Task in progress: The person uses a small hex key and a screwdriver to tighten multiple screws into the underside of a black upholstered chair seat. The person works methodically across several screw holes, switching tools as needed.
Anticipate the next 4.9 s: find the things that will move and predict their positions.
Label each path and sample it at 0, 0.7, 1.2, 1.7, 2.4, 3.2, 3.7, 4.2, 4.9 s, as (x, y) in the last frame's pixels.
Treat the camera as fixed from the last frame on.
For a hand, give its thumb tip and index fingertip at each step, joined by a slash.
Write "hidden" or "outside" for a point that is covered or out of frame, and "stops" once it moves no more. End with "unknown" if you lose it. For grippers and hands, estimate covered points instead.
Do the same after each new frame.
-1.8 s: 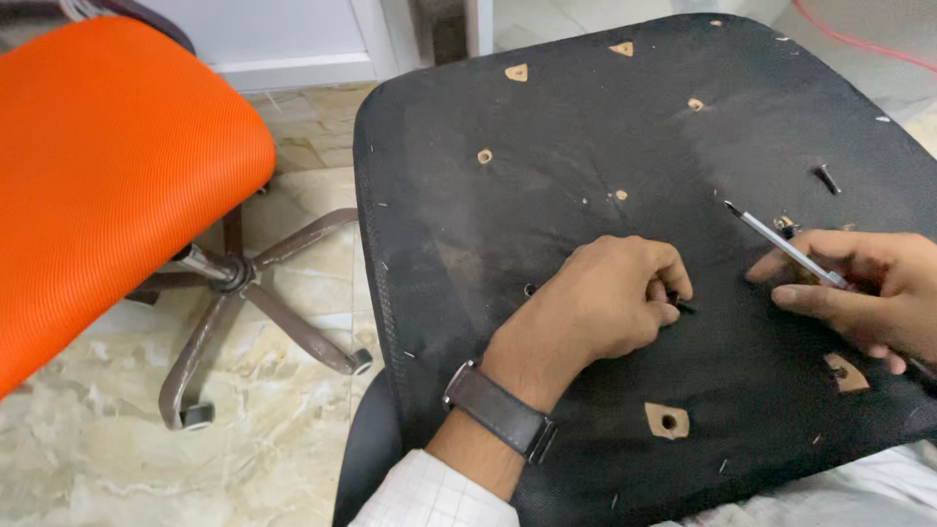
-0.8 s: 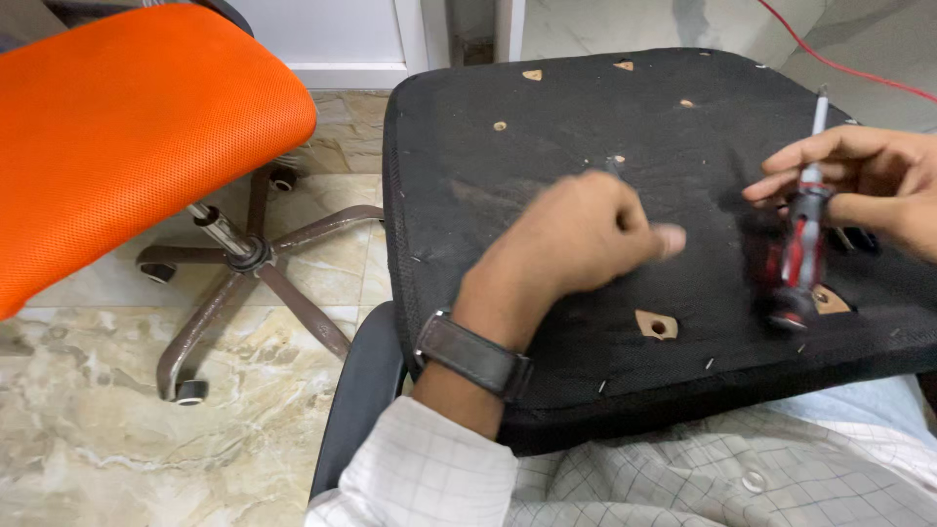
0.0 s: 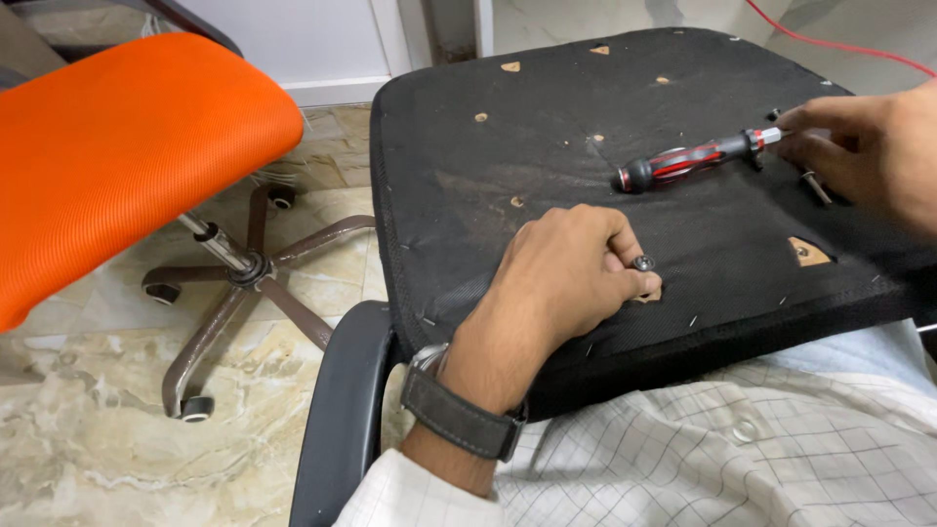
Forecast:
red and black screwdriver: (725, 149) (778, 71) (792, 104) (759, 121) (737, 128) (739, 125) (747, 129) (714, 121) (718, 126)
right hand: (787, 150)/(782, 134) (745, 142)/(715, 188) (735, 170)/(698, 207) (700, 194)/(674, 220) (691, 208)/(669, 226) (691, 209)/(670, 216) (691, 219)/(672, 217) (673, 201)/(659, 215) (680, 222)/(659, 225)

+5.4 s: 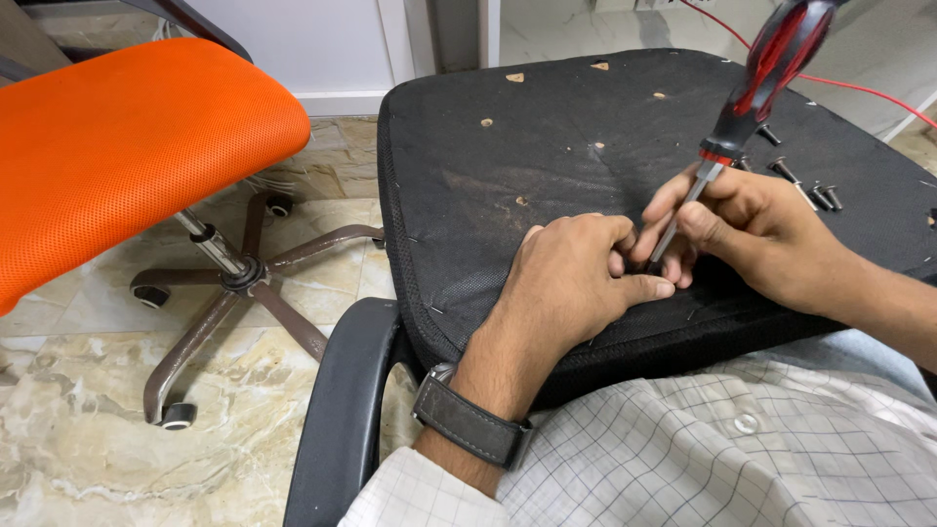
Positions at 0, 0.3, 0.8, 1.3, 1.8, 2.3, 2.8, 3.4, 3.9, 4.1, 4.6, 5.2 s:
red and black screwdriver: (732, 132) (738, 130) (772, 141) (762, 117) (745, 147) (758, 147) (744, 141) (732, 140) (722, 140) (725, 145) (728, 146) (753, 161)
left hand: (670, 294)/(627, 282) (670, 294)/(642, 277) (664, 288)/(638, 281) (665, 286)/(621, 276) (666, 291)/(640, 272) (645, 294)/(642, 273) (649, 293)/(635, 282) (653, 295)/(635, 284) (664, 293)/(642, 281) (664, 291)/(639, 277) (668, 291)/(646, 280) (665, 293)/(640, 284)
right hand: (686, 212)/(657, 226) (680, 219)/(672, 226) (708, 204)/(679, 221) (708, 184)/(684, 205) (692, 211)/(672, 221) (700, 210)/(676, 218) (693, 210)/(661, 229) (683, 228)/(665, 237) (682, 229)/(659, 236) (680, 233)/(665, 244) (671, 237)/(664, 243) (680, 238)/(665, 243)

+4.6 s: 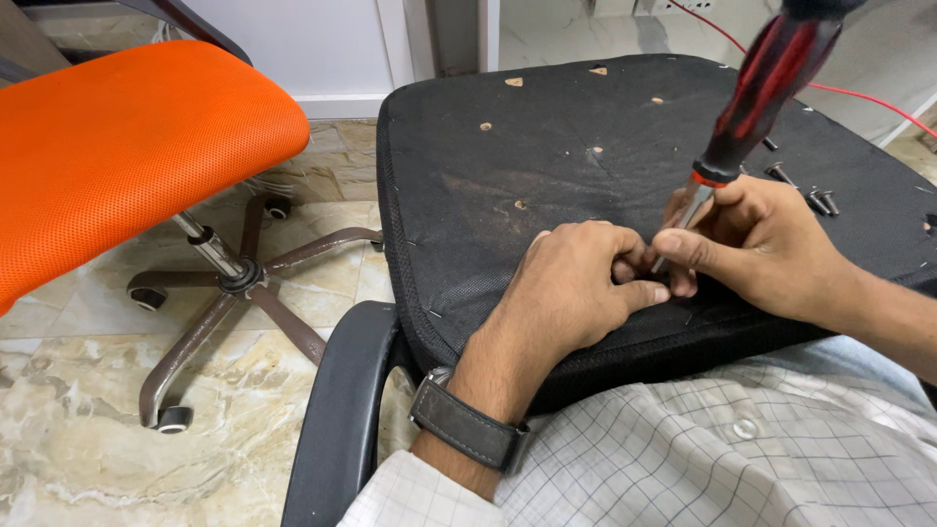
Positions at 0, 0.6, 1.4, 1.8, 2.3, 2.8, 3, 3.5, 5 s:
red and black screwdriver: (725, 152) (750, 167) (731, 158) (734, 155) (735, 160) (714, 155) (726, 159) (713, 154) (699, 152)
left hand: (666, 295)/(645, 284) (664, 297)/(638, 288) (664, 294)/(630, 290) (671, 291)/(641, 278) (670, 293)/(631, 287) (666, 293)/(621, 290) (667, 291)/(633, 286) (660, 289)/(631, 277) (658, 288)/(630, 275)
right hand: (670, 242)/(662, 247) (678, 243)/(664, 248) (677, 234)/(656, 245) (683, 225)/(650, 236) (683, 229)/(656, 252) (672, 247)/(650, 256) (670, 250)/(654, 249) (669, 248)/(652, 244) (673, 238)/(647, 238)

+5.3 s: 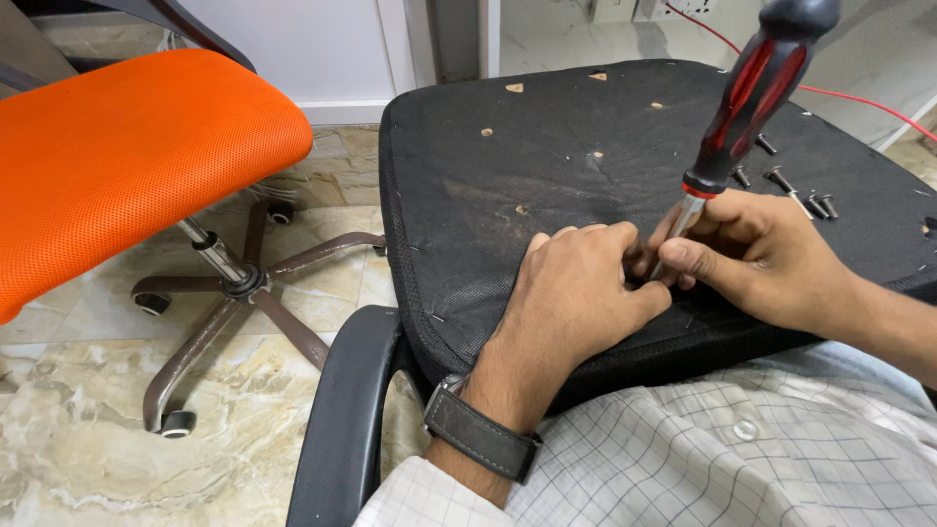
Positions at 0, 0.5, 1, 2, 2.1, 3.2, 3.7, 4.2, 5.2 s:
red and black screwdriver: (713, 162) (732, 164) (736, 169) (736, 164) (739, 162) (740, 170) (658, 160) (743, 173) (699, 152)
left hand: (659, 298)/(628, 286) (657, 295)/(631, 284) (657, 298)/(634, 286) (675, 297)/(640, 279) (676, 297)/(639, 283) (675, 295)/(644, 276) (676, 294)/(663, 280) (675, 302)/(644, 302) (673, 291)/(642, 266)
right hand: (672, 253)/(654, 245) (674, 253)/(659, 250) (671, 253)/(655, 254) (670, 247)/(655, 253) (669, 245)/(653, 255) (671, 260)/(664, 262) (671, 250)/(638, 222) (679, 245)/(666, 249) (670, 237)/(628, 224)

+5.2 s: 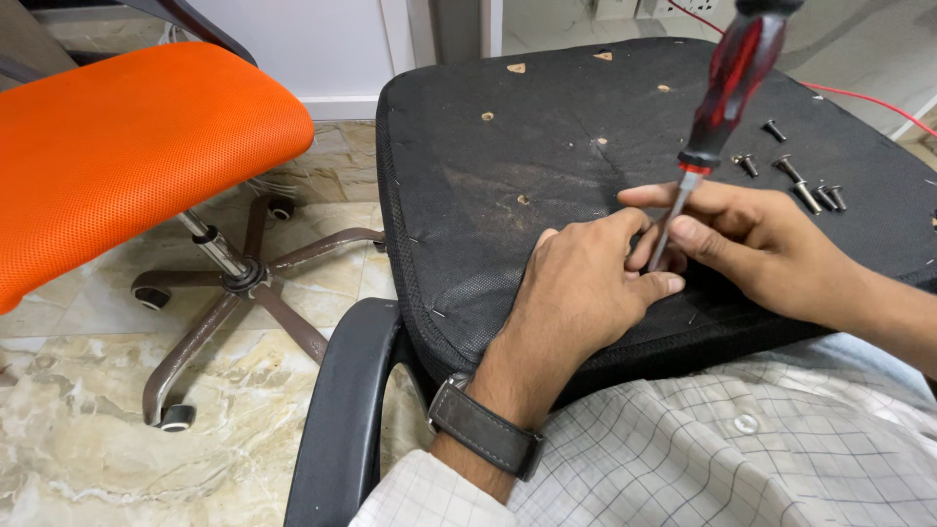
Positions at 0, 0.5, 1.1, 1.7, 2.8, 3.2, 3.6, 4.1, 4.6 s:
red and black screwdriver: (706, 141) (787, 158) (729, 146) (748, 155) (751, 154) (741, 161) (750, 152) (752, 156) (750, 188)
left hand: (679, 283)/(647, 257) (659, 297)/(636, 262) (624, 270)/(640, 264) (625, 282)/(634, 274) (655, 296)/(641, 277) (655, 298)/(634, 281) (657, 298)/(639, 277) (658, 295)/(635, 280) (658, 302)/(630, 277)
right hand: (675, 228)/(633, 216) (706, 211)/(682, 220) (696, 218)/(676, 231) (696, 227)/(671, 233) (693, 227)/(676, 222) (691, 234)/(661, 229) (683, 239)/(666, 237) (683, 241)/(663, 246) (682, 266)/(654, 261)

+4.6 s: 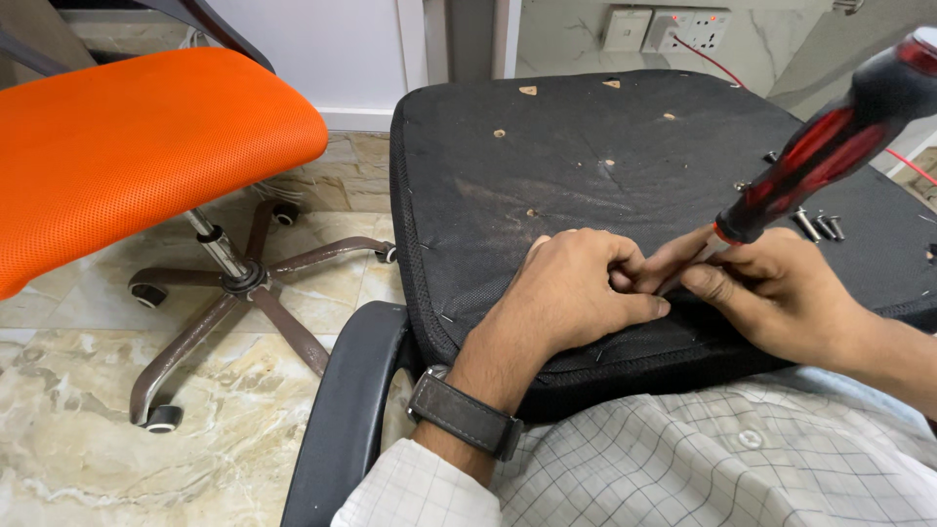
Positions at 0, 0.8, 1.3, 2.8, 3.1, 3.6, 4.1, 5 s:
red and black screwdriver: (754, 209) (739, 167) (748, 174) (761, 177) (735, 165) (756, 171) stops
left hand: (664, 315)/(636, 290) (666, 312)/(627, 306) (662, 311)/(629, 305) (649, 309)/(639, 294) (662, 309)/(635, 293) (669, 306)/(626, 302) (667, 312)/(634, 296) (671, 313)/(636, 296)
right hand: (688, 281)/(660, 276) (690, 249)/(666, 257) (691, 252)/(667, 263) (692, 255)/(676, 276) (692, 246)/(656, 258) (692, 249)/(660, 268) stops

